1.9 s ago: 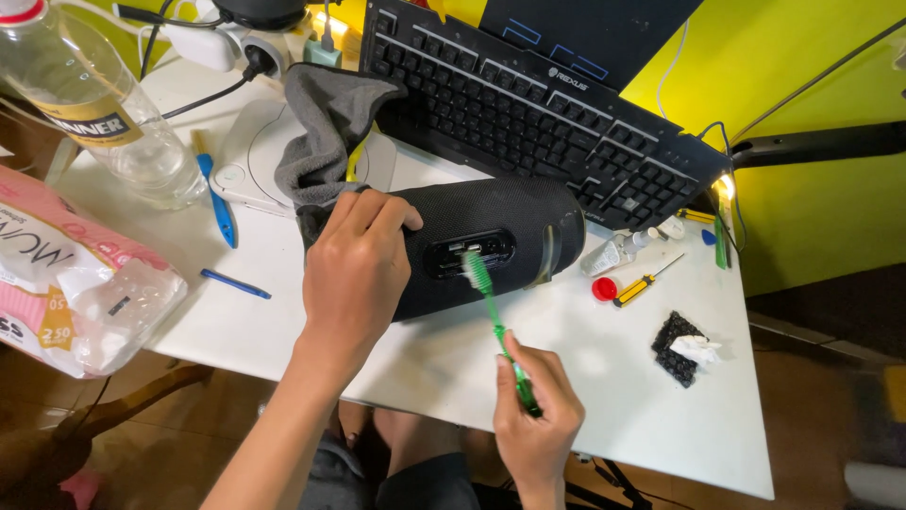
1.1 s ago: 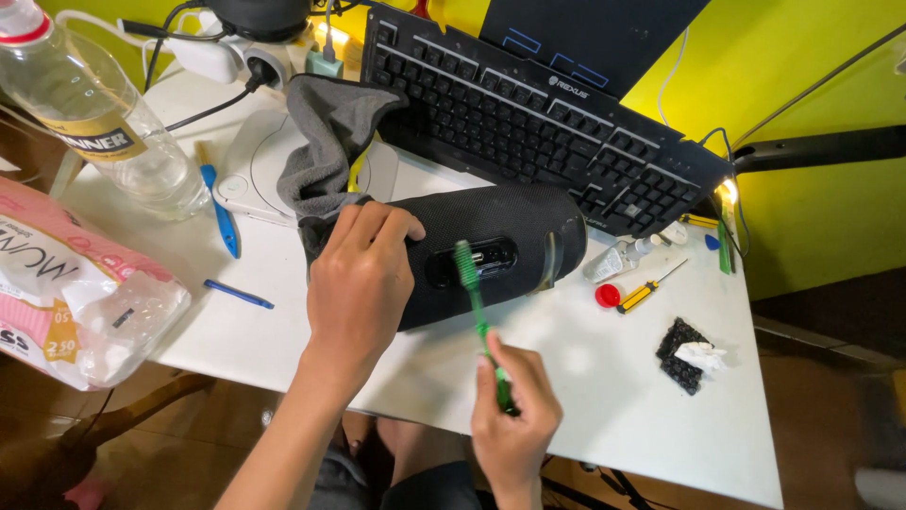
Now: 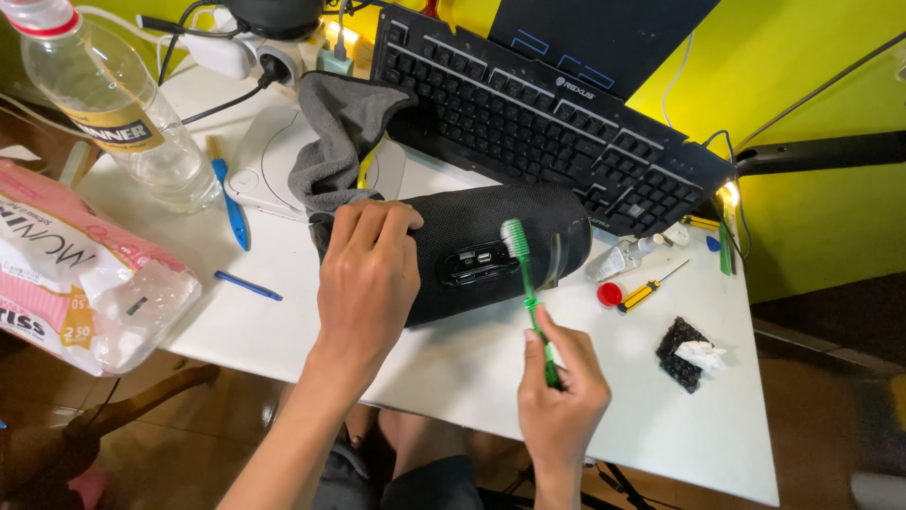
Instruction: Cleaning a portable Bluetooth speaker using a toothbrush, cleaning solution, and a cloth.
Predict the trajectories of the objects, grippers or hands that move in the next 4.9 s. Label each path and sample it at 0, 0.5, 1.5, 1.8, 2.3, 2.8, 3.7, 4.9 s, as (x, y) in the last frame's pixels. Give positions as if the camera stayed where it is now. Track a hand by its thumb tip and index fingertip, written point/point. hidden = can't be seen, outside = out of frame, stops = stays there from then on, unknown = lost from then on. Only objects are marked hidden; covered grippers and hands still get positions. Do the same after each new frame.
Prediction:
green toothbrush: (534, 307) (535, 308) (558, 312) (587, 316) (643, 356) (635, 348) (609, 330) (594, 314)
left hand: (380, 228)/(412, 223) (378, 229)/(411, 219) (463, 245)/(434, 218) (469, 250)/(435, 217) (467, 251)/(442, 218) (462, 249)/(440, 217) (464, 267)/(447, 214) (542, 301)/(498, 203)
right hand: (525, 340)/(532, 311) (527, 338)/(537, 312) (560, 340)/(570, 313) (585, 337)/(596, 309) (642, 379)/(647, 356) (637, 373)/(639, 348) (610, 354)/(614, 332) (594, 343)/(598, 319)

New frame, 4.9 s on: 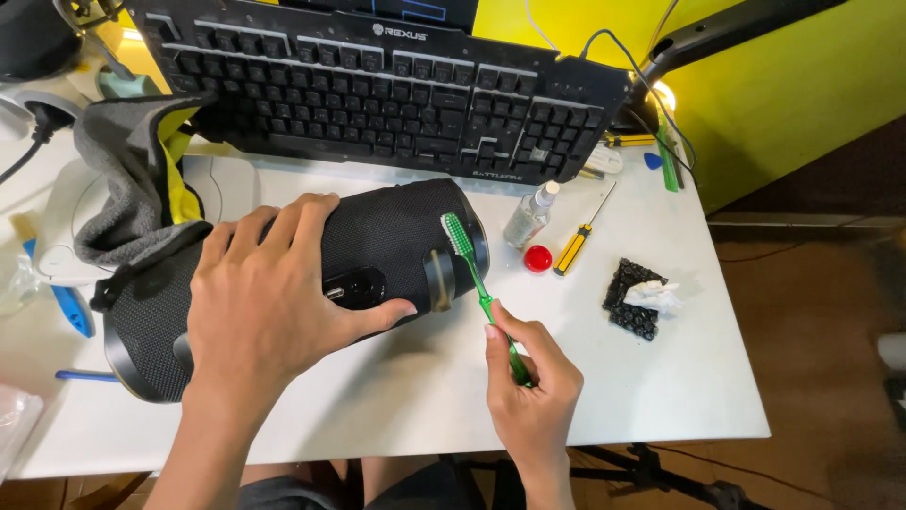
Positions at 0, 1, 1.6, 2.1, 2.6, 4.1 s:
black cylindrical Bluetooth speaker: (297, 289) (317, 287) stops
green toothbrush: (487, 302) (498, 299) (502, 320) (499, 329) (492, 335) (520, 325)
left hand: (418, 305)/(324, 207) (428, 312)/(336, 212) (428, 316)/(337, 216) stops
right hand: (494, 335)/(492, 306) (507, 335)/(508, 305) (508, 350)/(510, 320) (506, 356)/(506, 330) (502, 362)/(504, 332) (523, 355)/(528, 321)

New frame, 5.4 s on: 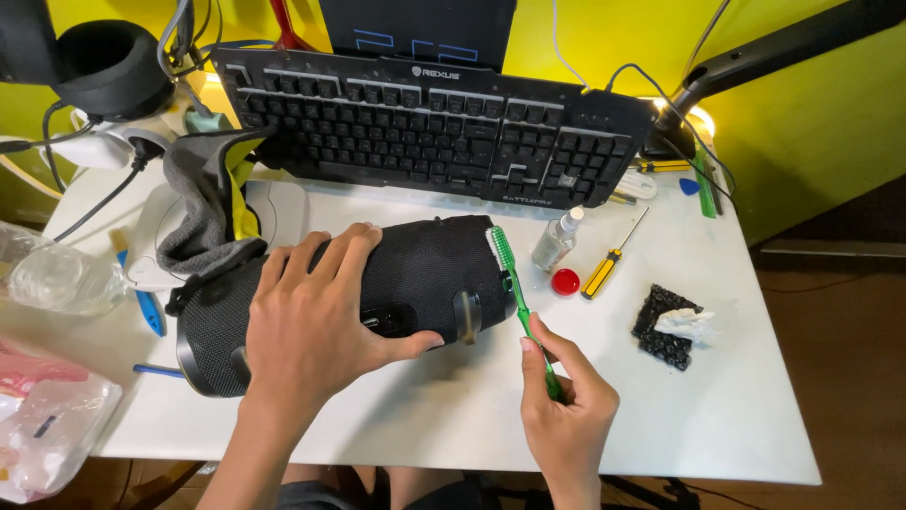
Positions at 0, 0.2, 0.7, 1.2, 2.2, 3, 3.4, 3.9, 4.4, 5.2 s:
green toothbrush: (524, 315) (531, 357) (530, 326) (521, 314) (511, 361) (524, 343) (526, 311) (545, 347) (517, 346) (451, 374)
right hand: (530, 351)/(533, 323) (533, 385)/(537, 357) (531, 363)/(535, 332) (525, 350)/(527, 322) (510, 391)/(515, 359) (526, 375)/(528, 341) (529, 345)/(529, 316) (542, 380)/(547, 347) (516, 380)/(520, 347) (467, 402)/(462, 369)

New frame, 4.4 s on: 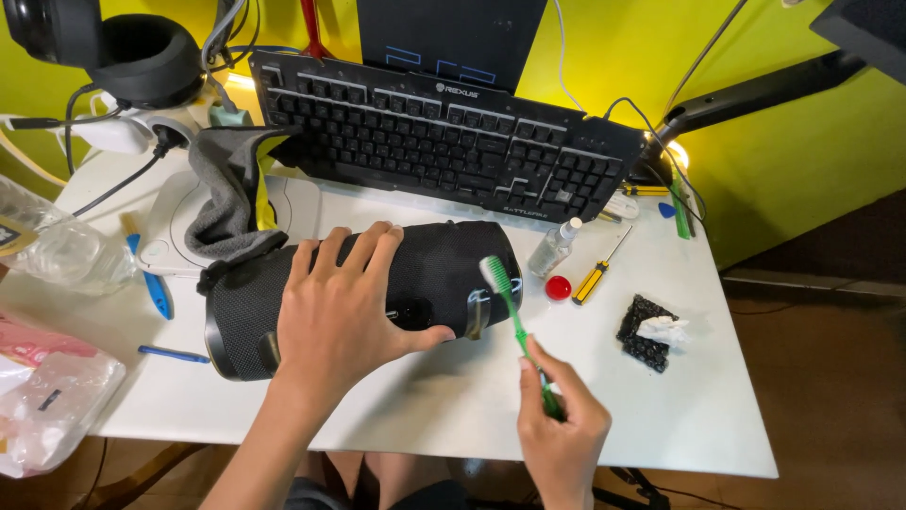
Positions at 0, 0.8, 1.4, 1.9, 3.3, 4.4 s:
black cylindrical Bluetooth speaker: (362, 297) (361, 297) (360, 298) (354, 299) (333, 299) (341, 341)
green toothbrush: (522, 337) (466, 357) (484, 332) (517, 316) (377, 358) (456, 355)
left hand: (461, 330)/(391, 239) (455, 330)/(388, 234) (453, 332)/(384, 235) (362, 299)/(318, 244) (232, 254)/(274, 250) (265, 370)/(214, 290)
right hand: (521, 368)/(525, 338) (479, 383)/(476, 353) (490, 365)/(490, 331) (519, 349)/(519, 320) (385, 397)/(380, 360) (463, 390)/(464, 356)

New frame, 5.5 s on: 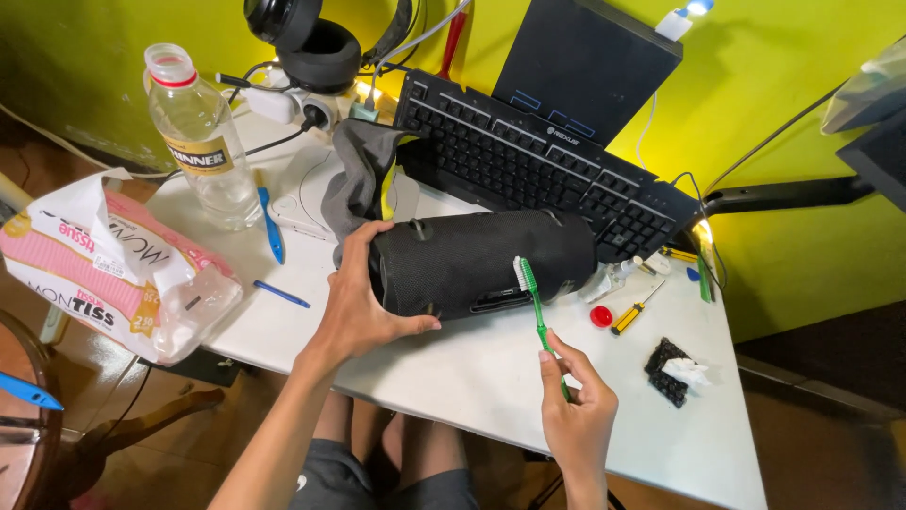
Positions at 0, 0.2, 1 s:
green toothbrush: (544, 331) (513, 339) (504, 291)
right hand: (542, 358)/(543, 332) (516, 365)/(518, 338) (508, 321)/(509, 298)

